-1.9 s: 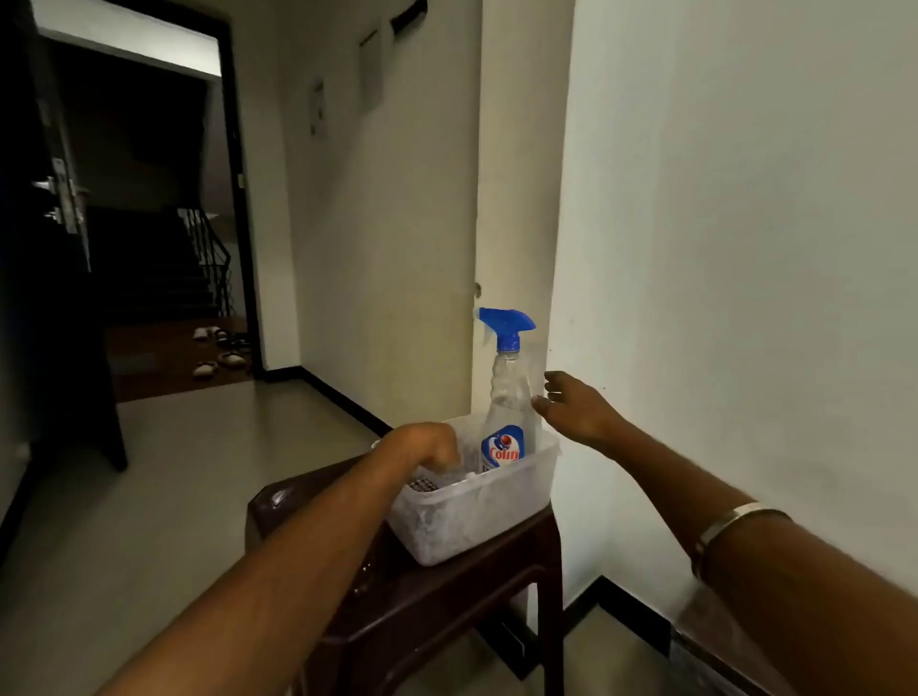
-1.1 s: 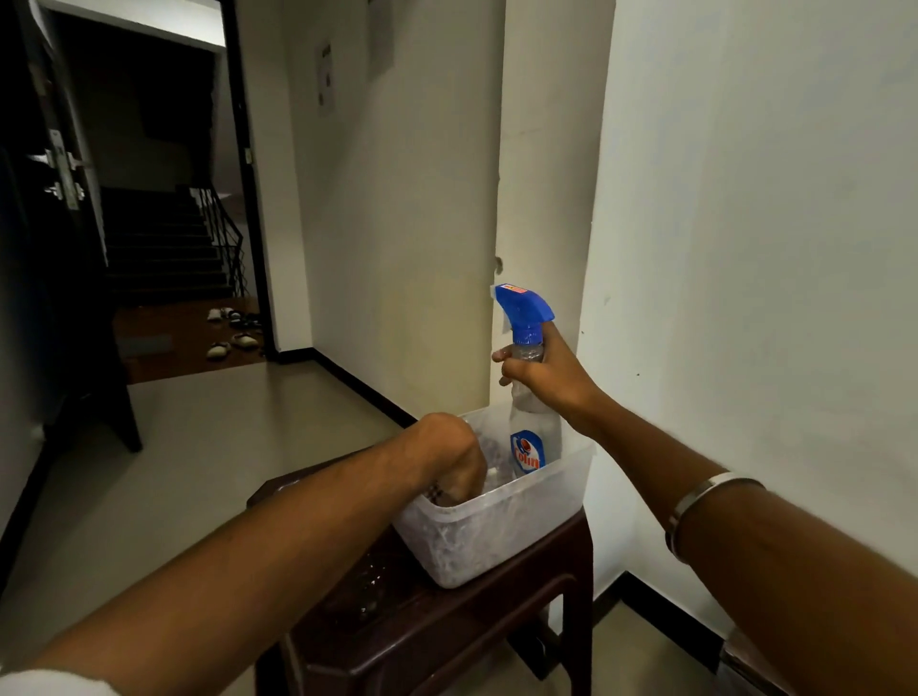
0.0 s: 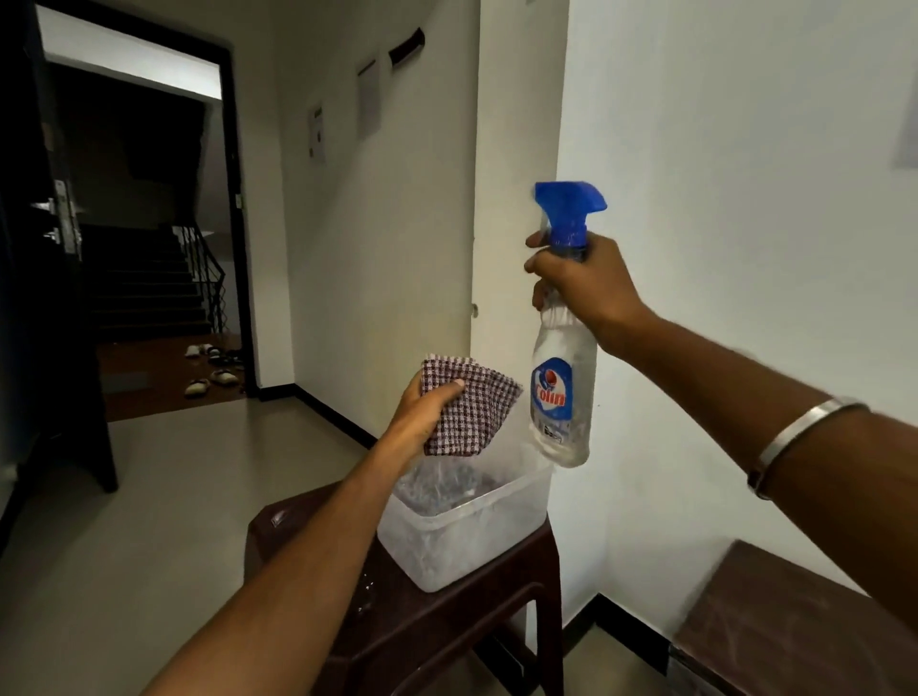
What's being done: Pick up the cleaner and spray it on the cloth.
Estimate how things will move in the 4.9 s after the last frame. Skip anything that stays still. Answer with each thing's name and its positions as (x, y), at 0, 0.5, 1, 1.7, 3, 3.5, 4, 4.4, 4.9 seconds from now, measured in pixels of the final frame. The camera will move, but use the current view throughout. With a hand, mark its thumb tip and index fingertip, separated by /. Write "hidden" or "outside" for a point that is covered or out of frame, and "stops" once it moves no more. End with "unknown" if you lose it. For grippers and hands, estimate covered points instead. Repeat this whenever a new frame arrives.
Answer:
clear spray bottle with blue trigger: (564, 337) (585, 471) (572, 514) (588, 519) (603, 603) (598, 556) (593, 532) (558, 424) (508, 363)
maroon and white checkered cloth: (468, 406) (466, 409) (467, 406) (478, 406) (474, 404) (474, 407) (446, 400) (431, 416) (421, 423)
left hand: (464, 383)/(453, 376) (443, 383)/(474, 389) (425, 377)/(477, 379) (433, 370)/(478, 377) (431, 376)/(470, 376) (430, 374)/(470, 375) (406, 372)/(444, 373) (393, 387)/(432, 387) (377, 391)/(405, 398)
right hand: (532, 263)/(532, 250) (520, 383)/(521, 374) (495, 416)/(501, 420) (516, 409)/(525, 412) (514, 490)/(521, 492) (517, 439)/(526, 442) (517, 431)/(526, 432) (504, 341)/(511, 347) (480, 285)/(487, 293)

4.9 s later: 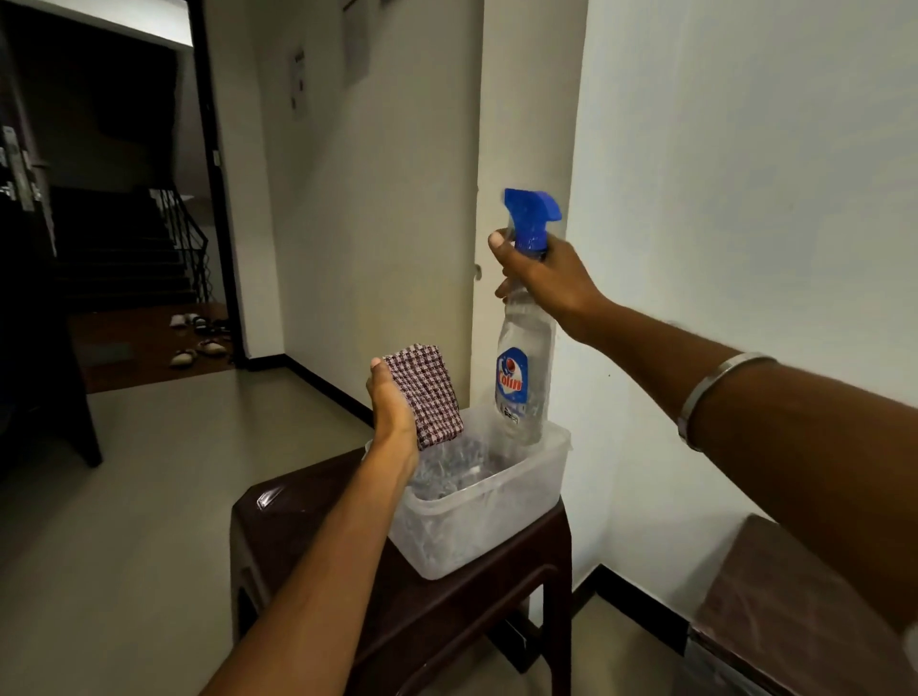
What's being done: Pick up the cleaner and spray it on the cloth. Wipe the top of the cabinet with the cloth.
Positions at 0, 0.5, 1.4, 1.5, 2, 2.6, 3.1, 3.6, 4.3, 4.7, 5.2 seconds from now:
clear spray bottle with blue trigger: (526, 327) (514, 398) (522, 320) (522, 320) (522, 320) (522, 320) hidden hidden hidden hidden hidden
maroon and white checkered cloth: (423, 396) (425, 397) (530, 392) (555, 393) (763, 445) outside outside outside outside outside outside
left hand: (374, 360)/(405, 369) (379, 366)/(415, 368) (479, 345)/(534, 356) (505, 343)/(566, 359) (702, 389)/(776, 408) outside outside outside outside outside outside
right hand: (495, 235)/(501, 245) (479, 335)/(483, 336) (544, 363)/(542, 363) (555, 372)/(558, 366) (763, 453)/(749, 410) outside outside outside outside outside outside

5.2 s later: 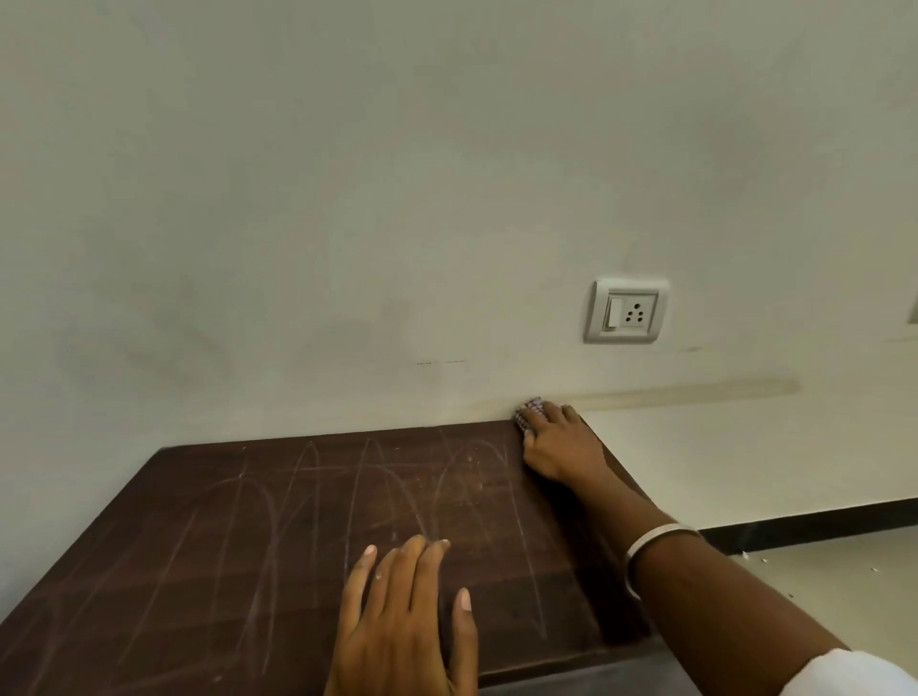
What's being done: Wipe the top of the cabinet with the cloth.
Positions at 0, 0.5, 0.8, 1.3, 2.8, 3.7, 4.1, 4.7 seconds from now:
maroon and white checkered cloth: (532, 415) (567, 421) (526, 431) (564, 435) (587, 461) (566, 479) (603, 482) (569, 499)
right hand: (527, 429)/(521, 408) (561, 433)/(559, 409) (519, 448)/(516, 419) (556, 450)/(553, 421) (578, 478)/(575, 444) (555, 502)/(552, 460) (601, 501)/(595, 463) (564, 524)/(559, 479)

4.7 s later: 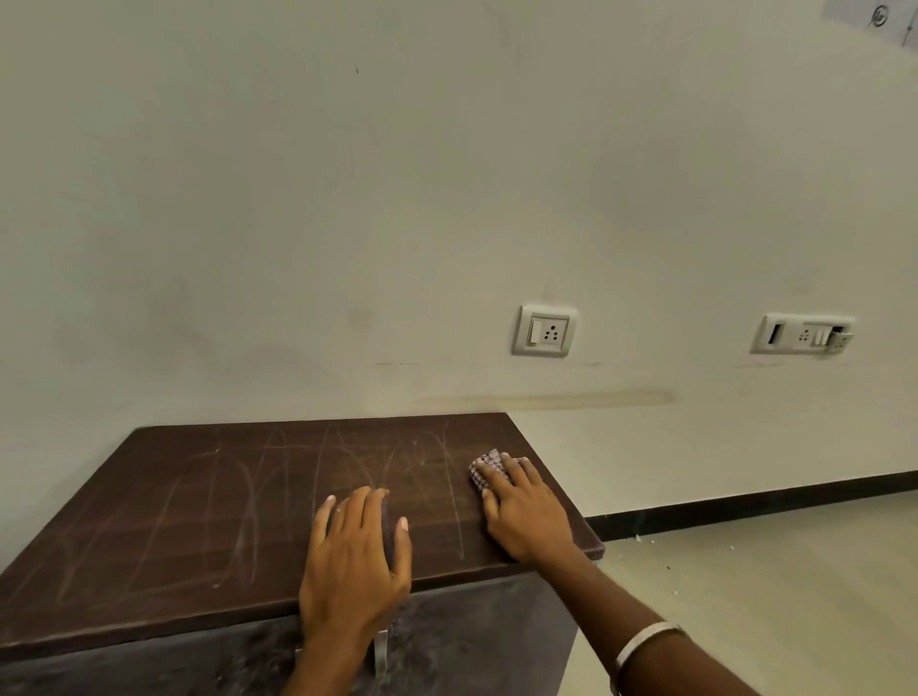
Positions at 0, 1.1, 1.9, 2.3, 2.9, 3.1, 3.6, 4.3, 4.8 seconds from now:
maroon and white checkered cloth: (489, 469) (544, 484) (542, 501) (449, 511) (446, 507) (426, 509) (453, 501) (473, 499) (473, 496)
left hand: (403, 523)/(387, 505) (400, 523)/(385, 504) (342, 518)/(336, 503) stops
right hand: (484, 486)/(483, 455) (533, 501)/(534, 470) (526, 517)/(529, 483) (427, 537)/(429, 499) (423, 529)/(427, 489) (413, 532)/(415, 490) (432, 523)/(438, 484) (454, 517)/(458, 480) (463, 515)/(464, 479)

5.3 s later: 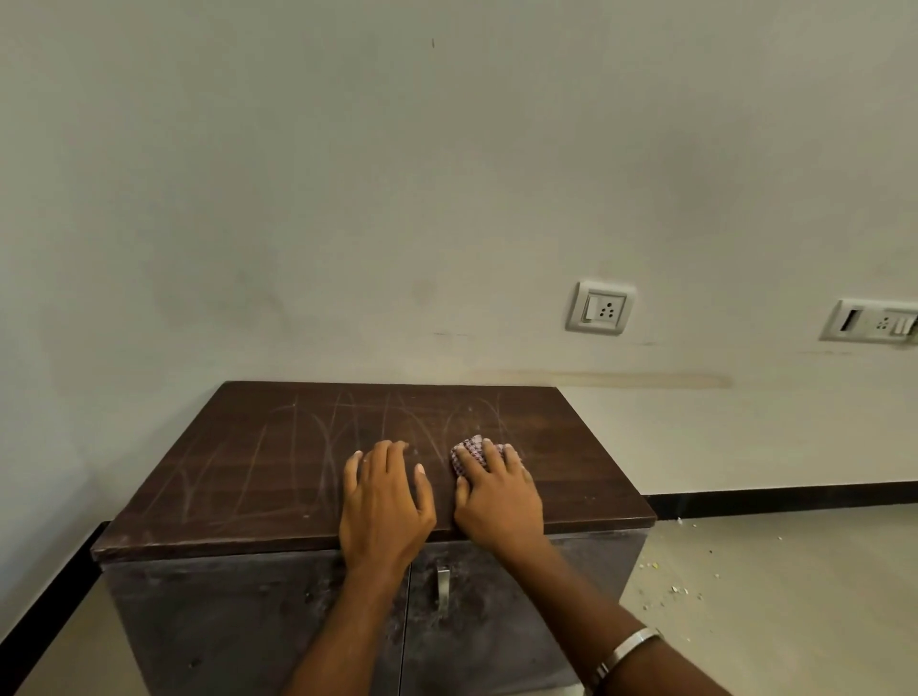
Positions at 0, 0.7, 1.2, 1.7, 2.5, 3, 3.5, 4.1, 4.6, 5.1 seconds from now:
maroon and white checkered cloth: (475, 455) (496, 446) (552, 444) (471, 445) (462, 431) (529, 426) (485, 422) (471, 418) (531, 415) (494, 413)
left hand: (416, 468)/(405, 455) (417, 468)/(405, 454) (417, 466)/(407, 454) (416, 467)/(405, 453) (419, 466)/(408, 451) (420, 465)/(410, 453) (418, 475)/(403, 442) (410, 484)/(391, 436) stops
right hand: (460, 474)/(460, 440) (480, 463)/(482, 431) (542, 457)/(544, 429) (464, 463)/(461, 431) (455, 448)/(454, 419) (516, 438)/(520, 413) (478, 436)/(478, 410) (459, 432)/(461, 406) (523, 429)/(524, 406) (489, 428)/(487, 403)

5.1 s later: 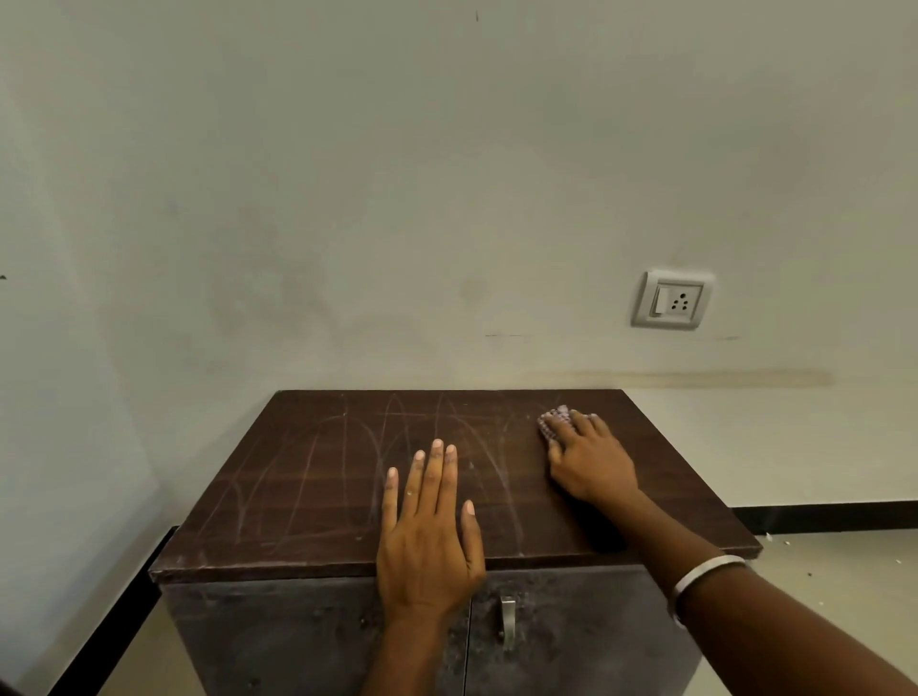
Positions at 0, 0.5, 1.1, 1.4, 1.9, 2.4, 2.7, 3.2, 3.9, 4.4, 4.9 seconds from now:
maroon and white checkered cloth: (556, 422) (546, 416) (591, 410) (522, 411) (579, 406) (553, 404) (568, 403) (573, 404) (544, 396) (513, 393) (566, 388)
right hand: (551, 439)/(548, 411) (535, 431)/(534, 406) (579, 425)/(580, 402) (515, 426)/(513, 401) (567, 421)/(566, 401) (546, 418)/(546, 396) (556, 415)/(558, 397) (567, 416)/(566, 396) (537, 408)/(538, 388) (507, 407)/(505, 386) (558, 402)/(562, 382)

